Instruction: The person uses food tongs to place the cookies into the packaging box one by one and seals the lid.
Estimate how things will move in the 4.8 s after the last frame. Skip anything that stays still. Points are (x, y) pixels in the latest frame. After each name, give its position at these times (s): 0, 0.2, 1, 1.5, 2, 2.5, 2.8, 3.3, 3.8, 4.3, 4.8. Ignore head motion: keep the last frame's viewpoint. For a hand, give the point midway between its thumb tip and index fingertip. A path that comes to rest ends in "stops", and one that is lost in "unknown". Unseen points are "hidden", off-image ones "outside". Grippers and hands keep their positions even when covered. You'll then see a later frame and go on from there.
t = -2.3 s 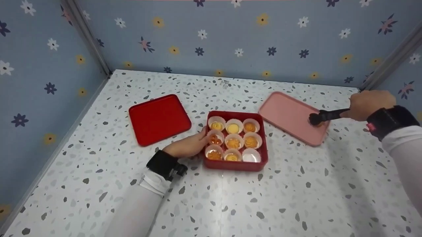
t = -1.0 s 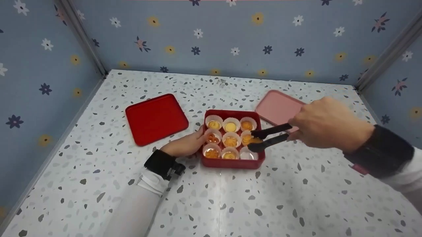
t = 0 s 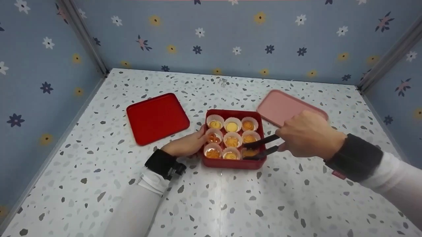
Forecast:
black and steel food tongs: (272, 144) (272, 143) (319, 96) (347, 107) (340, 119) (339, 120) (343, 123) stops
left hand: (207, 124) (207, 123) (207, 124) (207, 123) (207, 123) (207, 124) (206, 123) (206, 123) (207, 123) (191, 126) unknown
right hand: (281, 143) (281, 142) (321, 97) (346, 112) (338, 129) (334, 124) (320, 109) (261, 127) (256, 126) stops

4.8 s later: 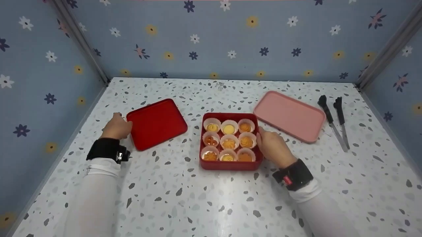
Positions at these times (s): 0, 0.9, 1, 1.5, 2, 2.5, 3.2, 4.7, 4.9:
red square box lid: (157, 124) (156, 122) (158, 120) (161, 97) (196, 90) (226, 122) (229, 133) (231, 136) (231, 136)
right hand: (251, 128) (251, 128) (251, 128) (251, 127) (252, 127) (251, 117) (252, 122) (249, 131) (248, 134)

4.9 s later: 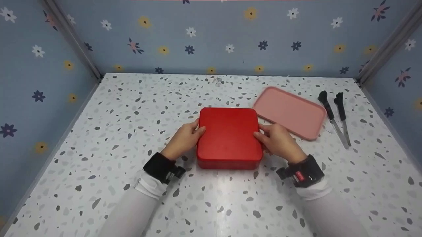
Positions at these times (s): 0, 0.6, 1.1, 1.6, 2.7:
left hand: (198, 119) (198, 120) (197, 120) (174, 100) (179, 111)
right hand: (247, 131) (248, 133) (252, 128) (287, 105) (276, 113)

